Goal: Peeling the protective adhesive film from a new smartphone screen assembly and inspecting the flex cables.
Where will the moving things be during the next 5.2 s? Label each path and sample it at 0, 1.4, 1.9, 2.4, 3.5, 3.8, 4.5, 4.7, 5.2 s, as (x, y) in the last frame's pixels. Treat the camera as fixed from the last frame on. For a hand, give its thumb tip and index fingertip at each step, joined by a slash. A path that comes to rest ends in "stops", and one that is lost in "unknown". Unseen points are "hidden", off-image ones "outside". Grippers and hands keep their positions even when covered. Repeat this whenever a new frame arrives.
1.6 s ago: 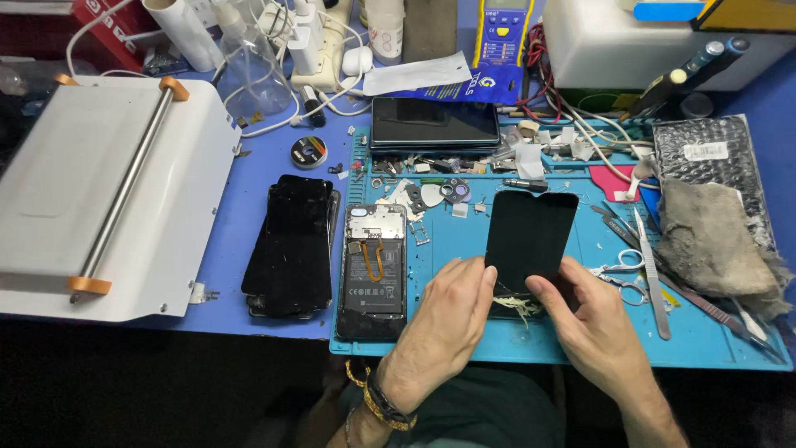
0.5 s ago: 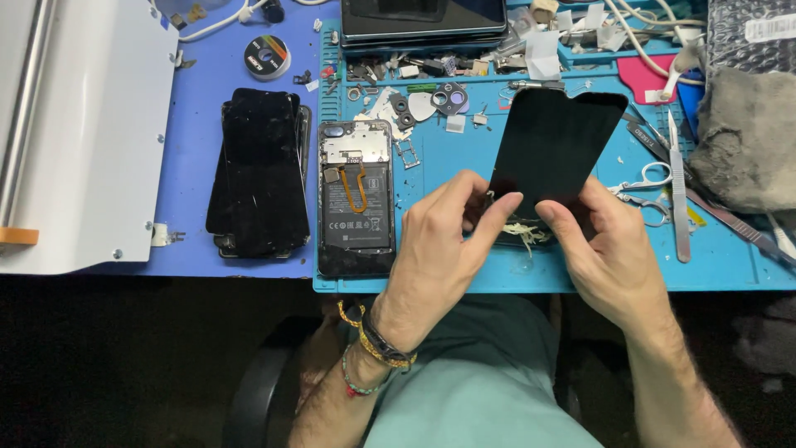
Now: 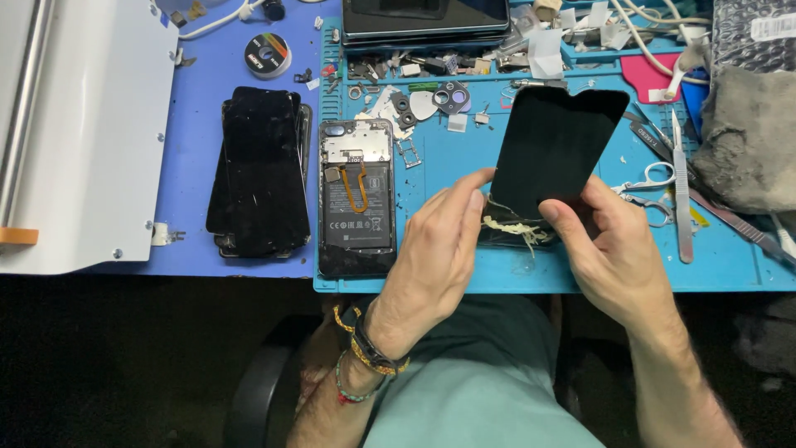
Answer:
left hand: (478, 199)/(493, 173) (481, 206)/(495, 193) (492, 201)/(486, 217) (488, 213)/(487, 221) (497, 219)/(497, 216) (502, 212)/(501, 214) (494, 213)/(498, 213) (503, 206)/(496, 217) (499, 219)/(504, 211)
right hand: (549, 205)/(547, 202) (554, 203)/(549, 183) (549, 202)/(561, 221) (552, 206)/(552, 206) (528, 202)/(537, 193) (512, 211)/(542, 167) (514, 213)/(560, 179) (515, 224)/(562, 182) (517, 222)/(554, 180)

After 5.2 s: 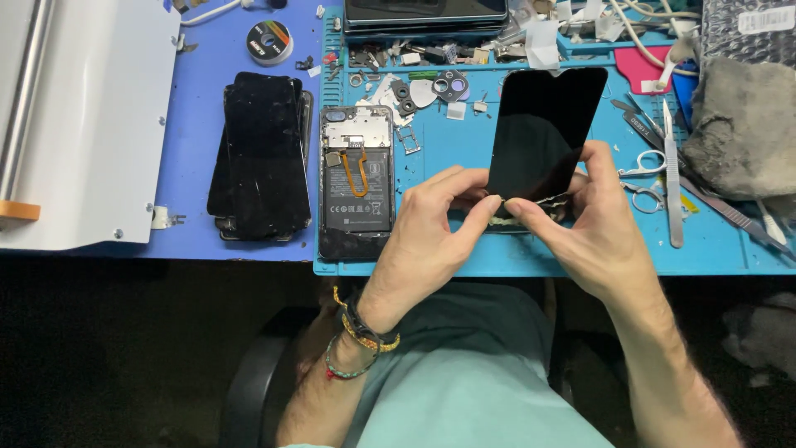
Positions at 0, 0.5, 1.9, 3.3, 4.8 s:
left hand: (497, 198)/(501, 192) (498, 200)/(494, 192) (486, 205)/(493, 182) (492, 217)/(510, 183) (511, 205)/(504, 196)
right hand: (513, 205)/(550, 165) (517, 198)/(547, 183) (520, 204)/(532, 176) (514, 205)/(531, 182) (525, 214)/(532, 183)

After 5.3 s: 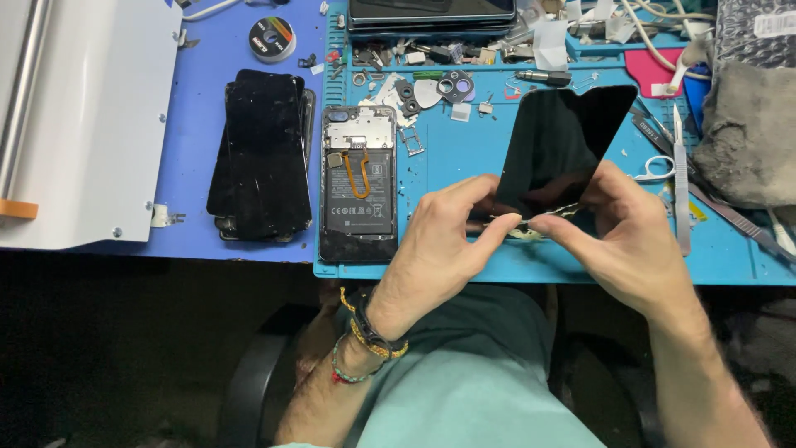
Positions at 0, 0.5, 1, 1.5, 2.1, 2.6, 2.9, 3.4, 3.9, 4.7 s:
pale yellow rubber bands: (524, 231) (526, 234) (533, 234) (539, 231) (539, 232) (543, 230) (547, 231) (551, 229) (550, 232) (547, 234)
left hand: (516, 217)/(498, 219) (527, 215)/(514, 203) (548, 222)/(516, 210) (528, 219)/(507, 205) (541, 217)/(507, 181) (546, 215)/(509, 196) (547, 212)/(512, 199) (544, 211)/(496, 208) (547, 213)/(510, 203) (546, 215)/(513, 205)
right hand: (535, 221)/(549, 184) (542, 226)/(541, 195) (549, 221)/(547, 195) (554, 213)/(570, 200) (552, 210)/(566, 209) (559, 206)/(573, 204) (571, 207)/(575, 207) (577, 204)/(580, 212) (577, 204)/(577, 212) (571, 217)/(576, 219)

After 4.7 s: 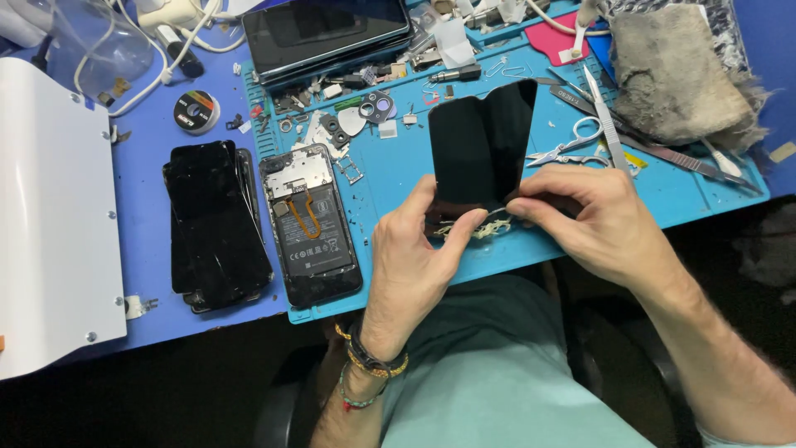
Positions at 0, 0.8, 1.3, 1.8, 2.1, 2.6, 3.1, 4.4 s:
left hand: (482, 211)/(449, 209) (479, 210)/(455, 200) (478, 210)/(442, 214) (479, 210)/(439, 202) (477, 210)/(451, 204) (479, 212)/(451, 210) (480, 213)/(444, 202) (472, 217)/(439, 197)
right hand: (510, 205)/(517, 205) (512, 208)/(517, 208) (511, 212)/(516, 207) (507, 201)/(516, 204) (513, 226)/(506, 202) (513, 210)/(516, 207) (507, 207)/(517, 207) (500, 214)/(523, 215)

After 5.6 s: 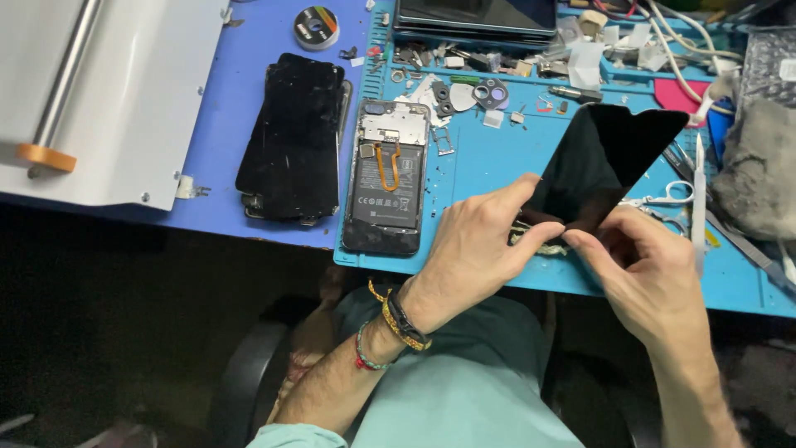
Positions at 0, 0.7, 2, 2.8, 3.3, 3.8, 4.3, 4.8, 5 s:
black smartphone screen assembly: (597, 174) (584, 170) (581, 170) (580, 171) (578, 170) (606, 115) (608, 117) (557, 114) (550, 112)
pale yellow rubber bands: (549, 248) (552, 246) (553, 245) (557, 246) (557, 246) (575, 218) (580, 213) (555, 213) (548, 211)
left hand: (558, 229)/(534, 189) (562, 225)/(530, 195) (561, 225)/(525, 201) (560, 226)/(527, 193) (555, 220)/(519, 217) (578, 167)/(570, 163) (592, 176)/(567, 162) (569, 176)/(529, 176) (560, 174)/(524, 167)
right hand: (570, 235)/(597, 253) (578, 237)/(592, 235) (583, 242)/(595, 241) (583, 253)/(589, 243) (586, 254)/(586, 243) (635, 193)/(604, 178) (604, 184)/(587, 190) (581, 183)/(583, 223) (568, 186)/(556, 222)

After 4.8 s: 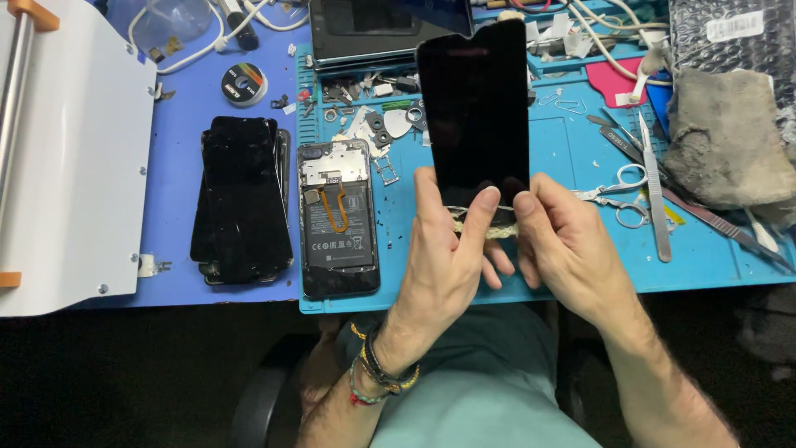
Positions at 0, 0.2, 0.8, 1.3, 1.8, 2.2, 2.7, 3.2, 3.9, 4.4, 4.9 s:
pale yellow rubber bands: (498, 230) (491, 229) (461, 219) (467, 219) (462, 221) (464, 220) (466, 224) (465, 221) (466, 220) (459, 218) (457, 216)
left hand: (499, 195)/(466, 198) (488, 195)/(459, 190) (495, 196)/(471, 187) (490, 210)/(473, 193) (493, 202)/(469, 193) (490, 212)/(472, 184) (494, 216)/(468, 194) (493, 209)/(469, 188) (495, 209)/(472, 182) (489, 210)/(454, 180) (485, 207)/(449, 177)
right hand: (516, 196)/(530, 234) (508, 199)/(506, 235) (502, 212)/(484, 203) (515, 197)/(497, 208) (502, 222)/(481, 189) (505, 214)/(488, 205) (511, 217)/(489, 210) (508, 228)/(495, 228) (514, 237)/(489, 223) (512, 205)/(508, 243) (536, 197)/(499, 211)

